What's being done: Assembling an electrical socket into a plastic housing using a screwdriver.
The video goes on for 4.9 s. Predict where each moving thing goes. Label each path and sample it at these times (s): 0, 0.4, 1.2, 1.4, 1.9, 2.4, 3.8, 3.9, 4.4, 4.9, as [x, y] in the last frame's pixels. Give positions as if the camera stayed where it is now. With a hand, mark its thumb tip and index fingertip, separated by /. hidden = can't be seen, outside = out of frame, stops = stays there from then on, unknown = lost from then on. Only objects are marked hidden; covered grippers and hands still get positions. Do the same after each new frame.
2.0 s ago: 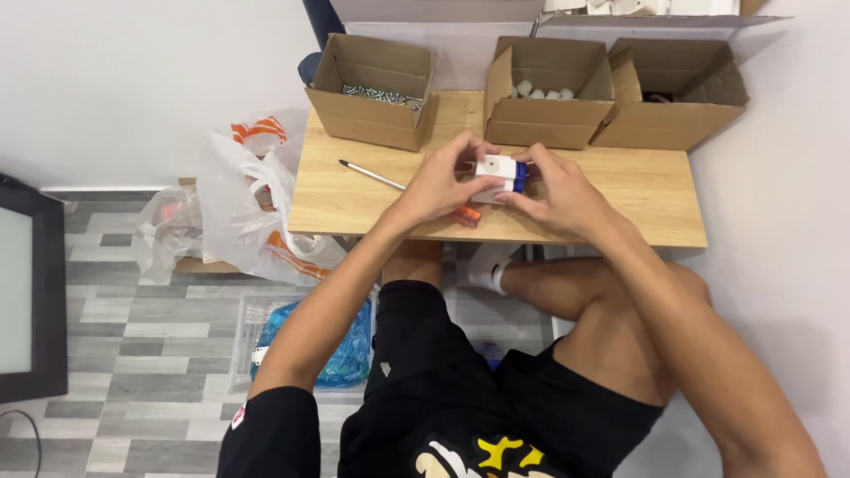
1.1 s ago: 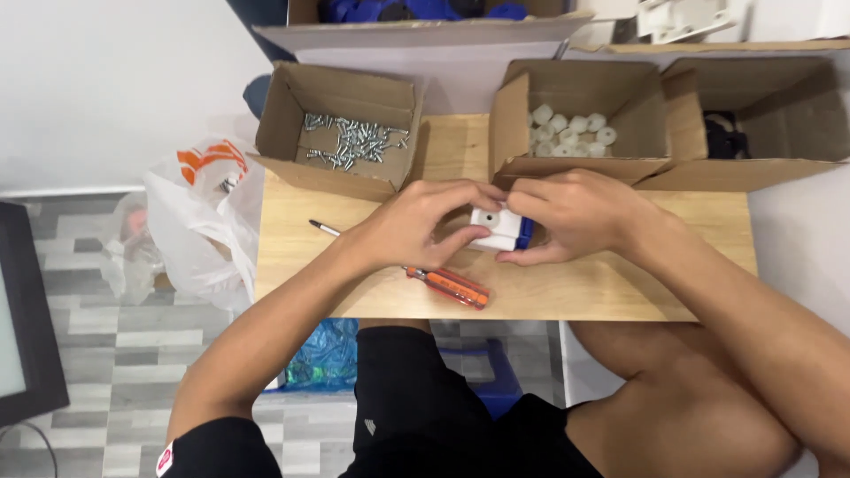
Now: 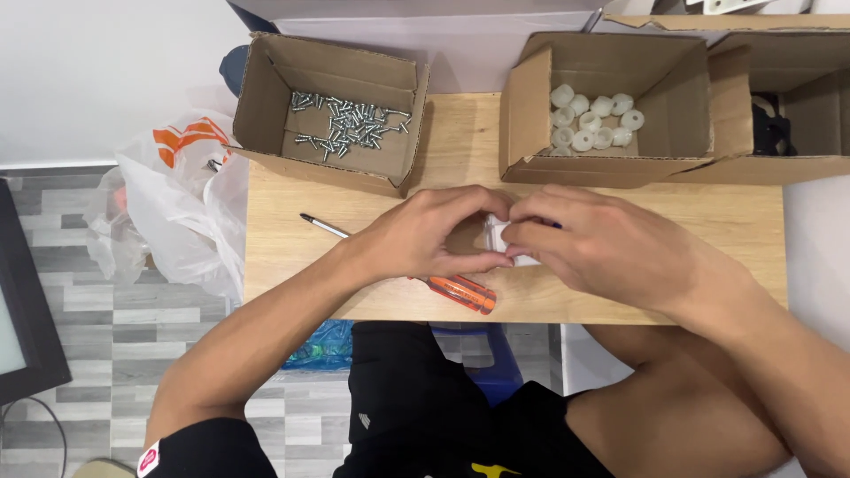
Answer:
white and blue plastic socket housing: [510, 239] [512, 238] [508, 236] [515, 239] [514, 237] [509, 236] [486, 230] stops
orange-handled screwdriver: [412, 271] [412, 271] [412, 271] [412, 271] [412, 271] [412, 271] [614, 357] [610, 357] [598, 352] [592, 353]
left hand: [508, 266]/[509, 220] [505, 263]/[504, 222] [504, 261]/[504, 221] [504, 264]/[487, 223] [506, 263]/[507, 219] [505, 263]/[521, 217] [492, 260]/[519, 221] [494, 261]/[522, 225] [498, 272]/[524, 227] [499, 271]/[523, 231]
right hand: [527, 241]/[518, 242] [509, 261]/[515, 232] [507, 261]/[514, 238] [554, 257]/[482, 251] [526, 265]/[500, 243] [489, 344]/[490, 324] [644, 406]/[648, 366] [637, 403]/[641, 364] [624, 398]/[629, 362] [618, 399]/[619, 363]

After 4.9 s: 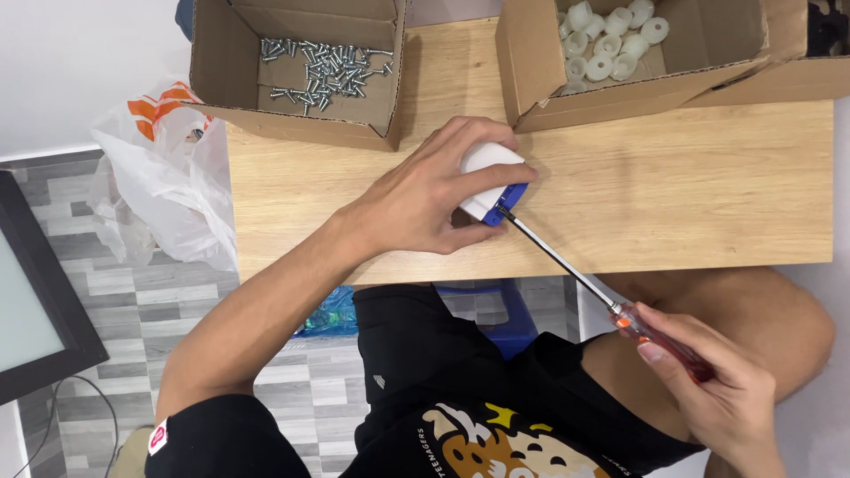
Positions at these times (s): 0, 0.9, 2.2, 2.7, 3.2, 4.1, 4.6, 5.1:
orange-handled screwdriver: [614, 305] [606, 304] [618, 300] [620, 299] [628, 297] stops
right hand: [643, 351]/[643, 314] [606, 344]/[633, 323] [639, 342]/[672, 323] [646, 338]/[673, 318] [676, 330]/[679, 306] [668, 336]/[698, 321] [684, 327]/[680, 311] [700, 335]/[693, 297]

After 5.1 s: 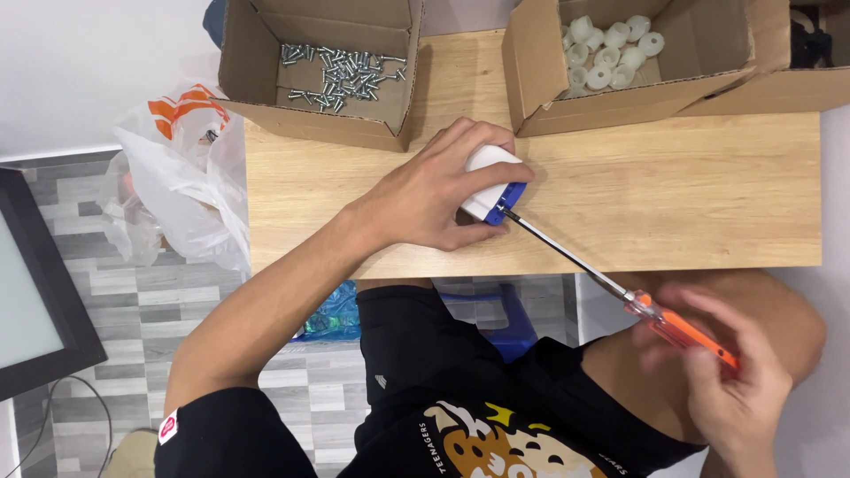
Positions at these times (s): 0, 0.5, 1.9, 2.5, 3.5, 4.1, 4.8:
orange-handled screwdriver: [626, 295] [630, 293] [683, 290] [654, 261] [616, 277] [603, 297] [607, 298]
left hand: [508, 228]/[530, 177] [507, 229]/[529, 175] [388, 109]/[383, 81] [481, 199]/[465, 149] [503, 211]/[491, 145] [506, 213]/[492, 162] [508, 217]/[483, 161]
right hand: [694, 333]/[687, 297] [665, 349]/[690, 373] [714, 332]/[746, 349] [713, 332]/[722, 304] [689, 339]/[683, 315] [648, 343]/[641, 309] [634, 339]/[657, 325]

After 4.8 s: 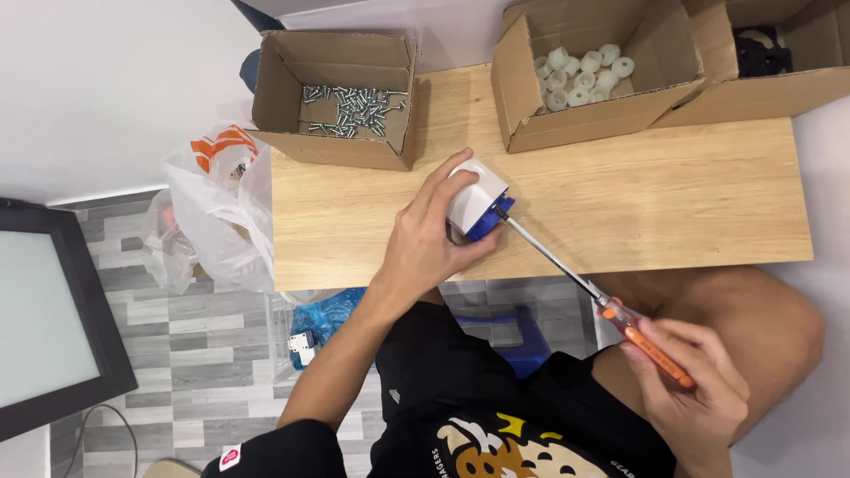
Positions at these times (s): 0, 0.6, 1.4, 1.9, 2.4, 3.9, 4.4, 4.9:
orange-handled screwdriver: [602, 301] [611, 306] [624, 315] [624, 313] [632, 316] [628, 315] [629, 311] [647, 313]
left hand: [501, 228]/[473, 177] [506, 238]/[471, 190] [507, 245]/[513, 212] [498, 241]/[514, 212] [499, 241]/[514, 213] [499, 240]/[522, 208] [497, 238]/[519, 207] [499, 240]/[517, 199]
right hand: [630, 340]/[650, 325] [641, 349]/[662, 321] [652, 358]/[674, 345] [650, 352]/[678, 332] [669, 357]/[692, 338] [694, 360]/[695, 313] [657, 369]/[695, 310] [672, 361]/[696, 361]

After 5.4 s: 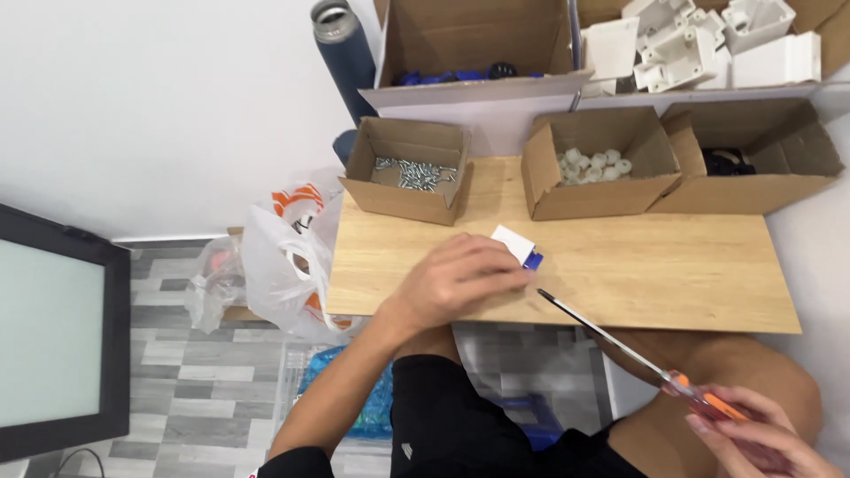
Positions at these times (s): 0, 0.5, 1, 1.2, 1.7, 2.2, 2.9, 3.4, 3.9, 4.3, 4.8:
white and blue plastic socket housing: [515, 250] [518, 257] [510, 271] [505, 276] [504, 277] [504, 279] [505, 282] [505, 271] [512, 258] [486, 276] [479, 278]
orange-handled screwdriver: [667, 377] [661, 361] [636, 367] [625, 371] [622, 379] [614, 377] [623, 365] [641, 345] [667, 312] [629, 344] [623, 314]
left hand: [524, 291]/[529, 276] [510, 256]/[515, 220] [527, 297]/[518, 265] [518, 302]/[507, 282] [518, 302]/[526, 260] [523, 309]/[530, 263] [524, 311]/[531, 268] [522, 300]/[519, 252] [530, 284]/[528, 247] [498, 306]/[507, 265] [502, 296]/[496, 255]
right hand: [696, 417]/[709, 429] [712, 415]/[721, 390] [688, 416]/[693, 394] [678, 417]/[683, 396] [677, 422]/[678, 402] [663, 411]/[652, 397] [653, 406]/[663, 385] [672, 379]/[661, 351] [674, 330]/[665, 314] [668, 383]/[684, 370] [668, 349]/[677, 316]

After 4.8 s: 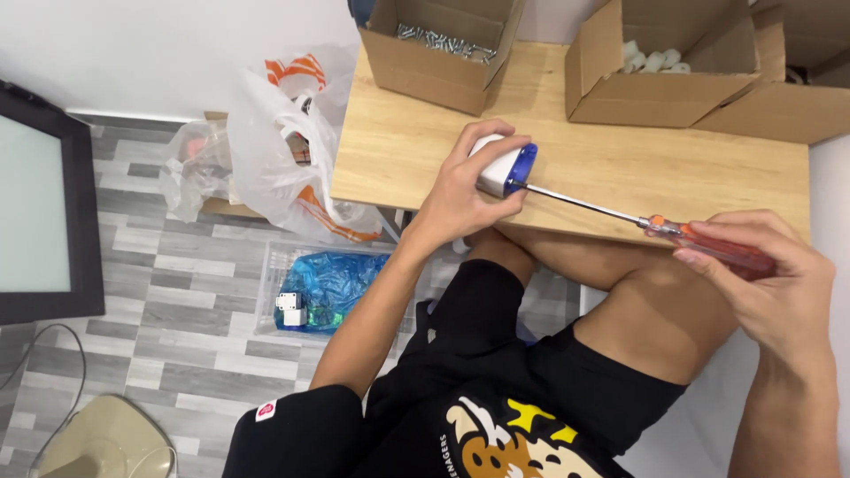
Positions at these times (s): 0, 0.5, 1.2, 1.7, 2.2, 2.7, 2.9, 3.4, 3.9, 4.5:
white and blue plastic socket housing: [503, 166] [472, 126] [471, 142] [479, 137] [478, 135] [477, 134] [475, 132] [480, 121] [480, 121] [484, 140]
orange-handled screwdriver: [643, 222] [643, 169] [624, 213] [620, 199] [616, 199] [613, 203] [633, 206] [625, 238] [623, 217] [611, 213]
left hand: [523, 189]/[528, 140] [501, 151]/[495, 93] [498, 173]/[494, 130] [507, 167]/[507, 126] [505, 160]/[506, 125] [502, 161]/[506, 122] [503, 164]/[503, 117] [509, 162]/[517, 151] [477, 78]/[478, 40] [500, 166]/[499, 113]
right hand: [681, 258]/[700, 226] [702, 184]/[710, 159] [662, 231]/[675, 211] [666, 208]/[673, 193] [667, 200]/[662, 189] [661, 206]/[657, 197] [676, 224]/[692, 209] [673, 259]/[682, 241] [670, 242]/[679, 230] [660, 234]/[665, 225]

